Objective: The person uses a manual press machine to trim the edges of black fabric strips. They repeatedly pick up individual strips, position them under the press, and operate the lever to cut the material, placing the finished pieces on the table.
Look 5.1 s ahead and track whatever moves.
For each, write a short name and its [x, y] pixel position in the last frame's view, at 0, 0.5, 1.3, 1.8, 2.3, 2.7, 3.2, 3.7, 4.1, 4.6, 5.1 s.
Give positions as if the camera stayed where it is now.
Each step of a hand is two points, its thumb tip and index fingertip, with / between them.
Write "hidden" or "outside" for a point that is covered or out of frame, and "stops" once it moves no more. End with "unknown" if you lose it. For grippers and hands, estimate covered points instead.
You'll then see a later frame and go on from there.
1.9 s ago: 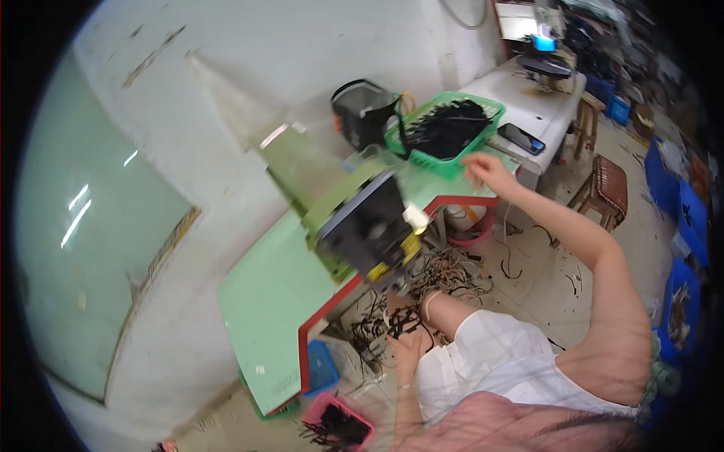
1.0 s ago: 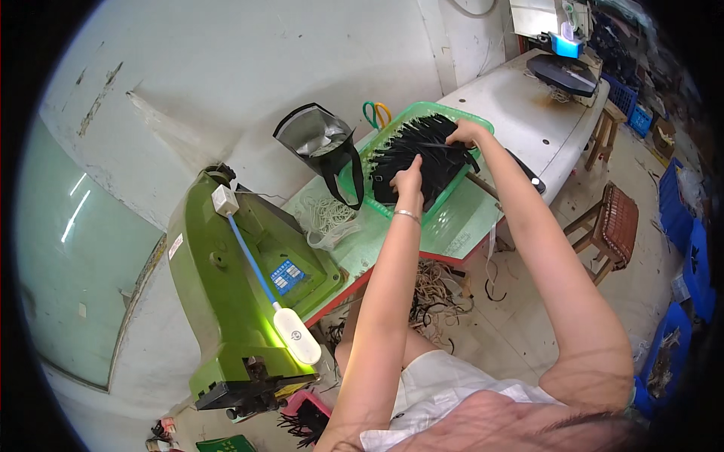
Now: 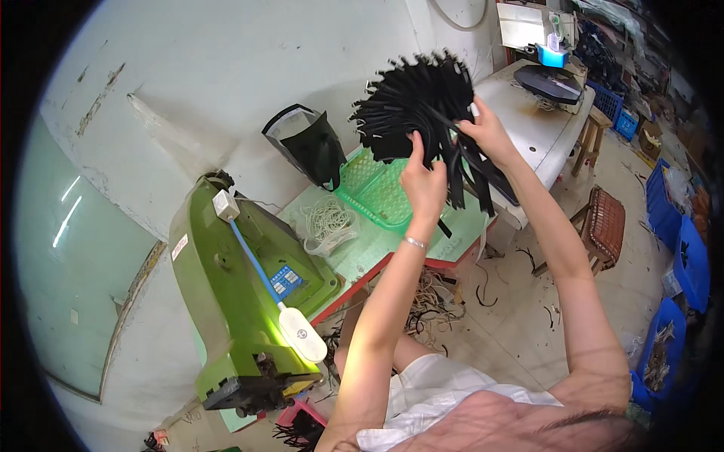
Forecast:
bundle of black fabric pieces with straps: [419, 113] [391, 381] [350, 436] [328, 433] stops
black fabric piece with strap: hidden hidden hidden [367, 423] [340, 395] [327, 394] [295, 410] [292, 411] [302, 406] [313, 409] [226, 365]
left hand: [437, 167]/[415, 137] [426, 371]/[391, 349] [407, 441]/[392, 420] [396, 420]/[369, 407] [348, 379]/[355, 380] [335, 383]/[345, 384] [333, 388]/[325, 379] [326, 385]/[320, 376] [332, 392]/[326, 385] [349, 406]/[342, 392] [224, 360]/[229, 357]
right hand: [460, 124]/[458, 98] [456, 355]/[460, 317] [444, 405]/[426, 411] [419, 401]/[415, 408] [390, 368]/[387, 363] [381, 371]/[377, 363] [336, 376]/[344, 360] [341, 381]/[350, 369] [341, 361]/[350, 357] [343, 380]/[366, 380] [386, 390]/[388, 396]

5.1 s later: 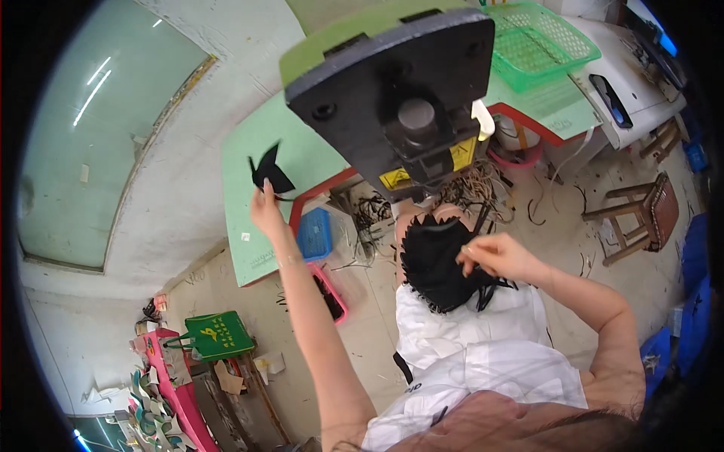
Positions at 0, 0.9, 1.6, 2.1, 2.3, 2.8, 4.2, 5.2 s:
black fabric piece with strap: hidden [463, 284] [468, 226] [473, 209] [453, 214] [416, 217] [421, 240] [269, 169]
left hand: [260, 183]/[267, 181] [461, 280]/[449, 278] [459, 227]/[449, 221] [439, 208]/[448, 217] [424, 224]/[431, 223] [425, 217]/[416, 202] [418, 267]/[416, 254] [469, 299]/[459, 291]
right hand: [469, 251]/[464, 262] [480, 288]/[492, 309] [491, 230]/[476, 240] [503, 212]/[494, 199] [485, 208]/[473, 191] [454, 185]/[458, 176] [430, 222]/[438, 222] [485, 284]/[479, 276]

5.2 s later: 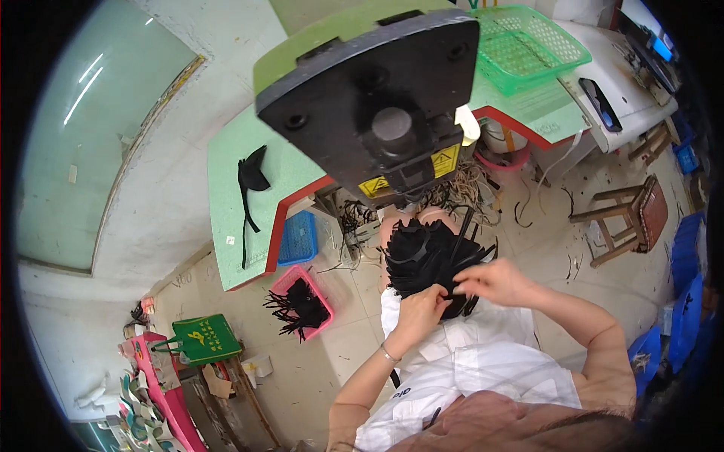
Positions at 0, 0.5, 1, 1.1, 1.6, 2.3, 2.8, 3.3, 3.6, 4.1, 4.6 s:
black fabric piece with strap: hidden hidden hidden hidden [458, 265] [450, 215] [399, 224] [401, 224] [396, 233] [400, 224] [410, 234]
left hand: [454, 303]/[444, 296] outside [406, 351]/[388, 329] [460, 301]/[444, 294] [446, 284]/[434, 287] [424, 221]/[436, 241] [409, 225]/[401, 217] [414, 219]/[406, 228] [396, 224]/[393, 231] [406, 234]/[393, 222] [401, 252]/[399, 235]

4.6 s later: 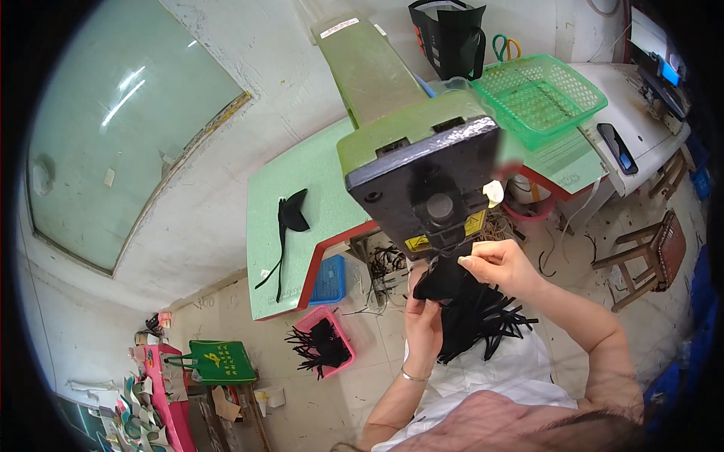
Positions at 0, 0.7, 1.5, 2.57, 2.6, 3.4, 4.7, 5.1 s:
black fabric piece with strap: [441, 281] [265, 196] [290, 214] [290, 214] [290, 214] [290, 214] [290, 214] hidden
black fabric piece with strap: hidden hidden [466, 328] [482, 266] [482, 265] [430, 272] [440, 286] [301, 223]
left hand: [431, 298]/[430, 282] [280, 226]/[288, 230] [474, 344]/[461, 321] [455, 268]/[460, 273] [454, 267]/[460, 273] [438, 271]/[433, 264] [430, 308]/[434, 299] [320, 252]/[316, 255]
right hand: [465, 262]/[476, 277] [473, 296]/[466, 299] [482, 334]/[488, 351] [511, 268]/[504, 259] [512, 268]/[504, 259] [467, 254]/[472, 245] [456, 266]/[472, 278] [457, 288]/[456, 298]

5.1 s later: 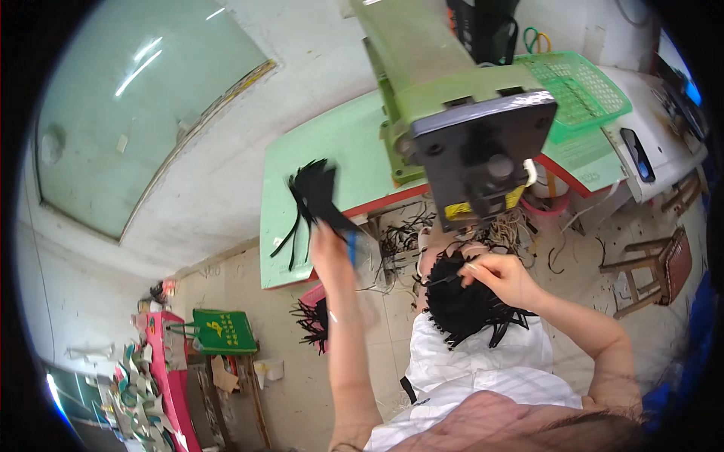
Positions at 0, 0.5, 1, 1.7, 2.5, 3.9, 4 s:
black fabric piece with strap: [319, 194] [307, 186] stops
black fabric piece with strap: hidden hidden [471, 317] [473, 301] [503, 251] [457, 252] [460, 254]
left hand: [336, 225]/[332, 228] [463, 295]/[451, 269] [474, 326]/[469, 314] [476, 314]/[465, 298] [474, 245]/[479, 258] [453, 262]/[449, 251] [450, 263]/[445, 257]
right hand: [474, 271]/[471, 281] [488, 317]/[484, 333] [486, 320]/[481, 336] [504, 298]/[490, 317] [525, 256]/[519, 247] [480, 236]/[490, 236] [490, 226]/[492, 232]

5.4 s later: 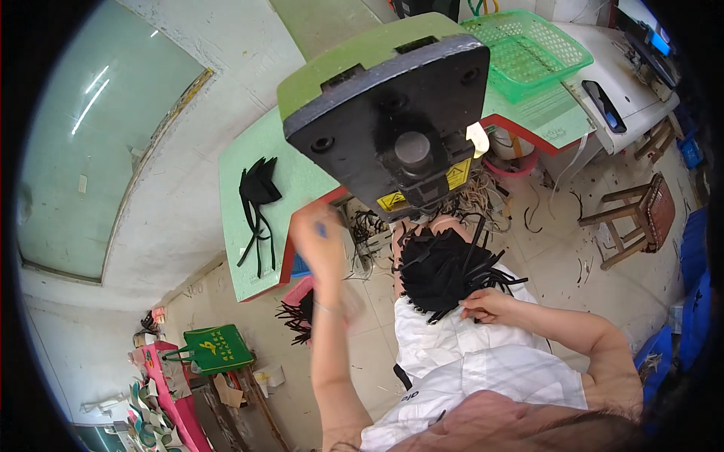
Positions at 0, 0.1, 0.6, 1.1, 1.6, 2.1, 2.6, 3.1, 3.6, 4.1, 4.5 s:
black fabric piece with strap: hidden hidden [447, 292] [452, 287] [464, 250] [470, 224] [446, 232] [409, 238] [411, 241] [425, 235] [422, 250]
left hand: [328, 219]/[315, 213] [420, 269]/[413, 264] [451, 289]/[435, 280] [442, 282]/[436, 279] [458, 251]/[448, 247] [439, 227]/[449, 233] [413, 240]/[426, 245] [414, 236]/[411, 232] [408, 236]/[406, 226] [411, 250]/[404, 244] [414, 273]/[418, 257]
right hand: [464, 303]/[466, 309] [460, 298]/[465, 306] [467, 293]/[471, 305] [477, 289]/[470, 308] [479, 257]/[468, 270] [499, 229]/[492, 222] [479, 230]/[475, 224] [442, 214]/[433, 191] [446, 231]/[446, 225] [463, 208]/[471, 218] [435, 232]/[448, 240]

